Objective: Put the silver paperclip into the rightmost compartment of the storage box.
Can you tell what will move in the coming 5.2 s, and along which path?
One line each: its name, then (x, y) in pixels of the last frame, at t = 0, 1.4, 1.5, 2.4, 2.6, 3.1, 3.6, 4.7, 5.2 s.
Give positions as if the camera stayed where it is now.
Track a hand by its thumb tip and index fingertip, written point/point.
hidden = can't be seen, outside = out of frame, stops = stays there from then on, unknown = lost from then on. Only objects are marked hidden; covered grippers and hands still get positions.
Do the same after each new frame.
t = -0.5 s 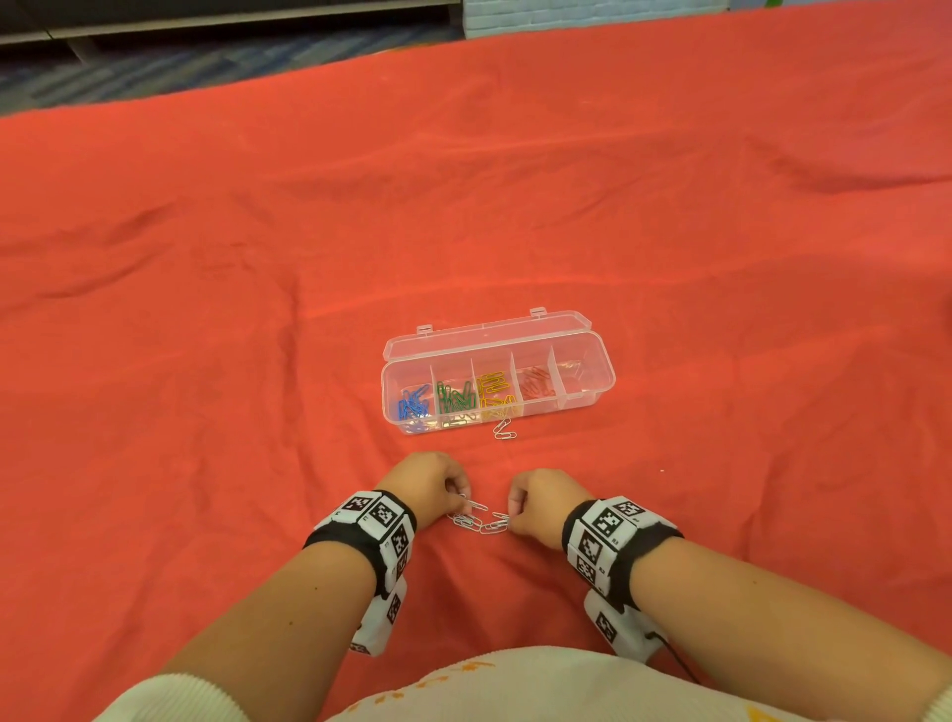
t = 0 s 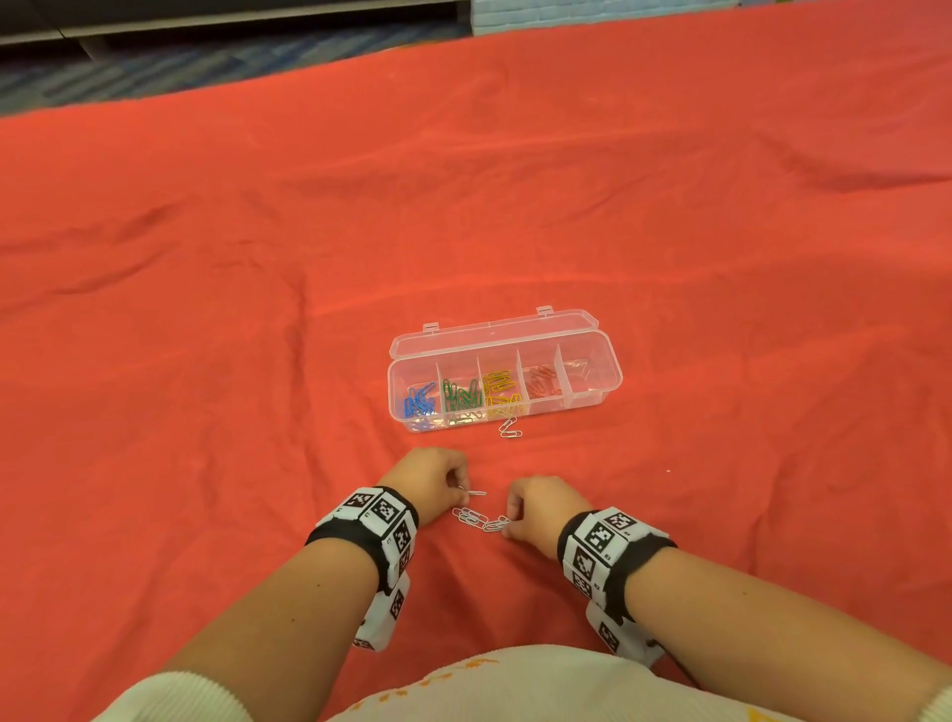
silver paperclip: (476, 493) (509, 456) (528, 433) (583, 368) (570, 381) hidden hidden hidden hidden
silver paperclip: (498, 524) (527, 494) (539, 458) (592, 374) hidden hidden hidden hidden hidden
silver paperclip: (510, 432) (510, 432) (510, 432) (510, 432) (510, 432) (510, 432) (516, 453) (543, 463) (556, 454)
silver paperclip: (470, 517) (470, 517) (470, 517) (470, 517) (470, 517) (470, 517) (478, 510) (483, 509) (506, 489)
left hand: (467, 497)/(467, 491) (501, 457)/(514, 452) (520, 434)/(531, 429) (575, 363)/(590, 352) (558, 380)/(581, 370) (464, 480)/(479, 473) (471, 507)/(475, 496) (471, 509)/(474, 505) (494, 482)/(502, 481)
right hand: (503, 527)/(509, 526) (534, 497)/(546, 498) (543, 462)/(554, 469) (593, 371)/(605, 374) (581, 376)/(591, 377) (536, 453)/(497, 427) (531, 445)/(513, 434) (555, 463)/(552, 452) (567, 458)/(561, 457)

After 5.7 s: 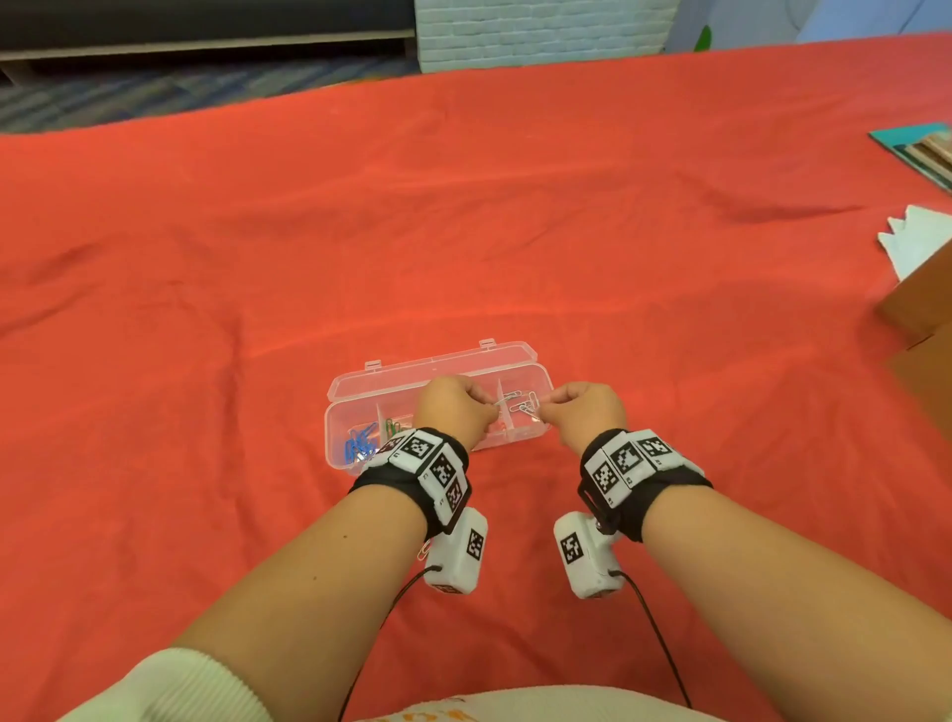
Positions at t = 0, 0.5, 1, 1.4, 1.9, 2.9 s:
silver paperclip: (486, 463) (521, 399) hidden hidden hidden hidden
silver paperclip: (442, 565) (442, 565) (442, 565) (442, 565) (424, 566) (520, 404)
silver paperclip: (424, 549) (424, 549) (424, 549) (424, 549) (431, 551) (549, 400)
left hand: (490, 409)/(496, 411) (516, 397)/(528, 398) (490, 457)/(501, 447) (445, 564)/(423, 537) (427, 575)/(418, 558) (512, 402)/(514, 401)
right hand: (539, 411)/(538, 409) (540, 399)/(539, 399) (521, 422)/(511, 414) (458, 549)/(443, 527) (442, 549)/(442, 535) (554, 410)/(557, 414)

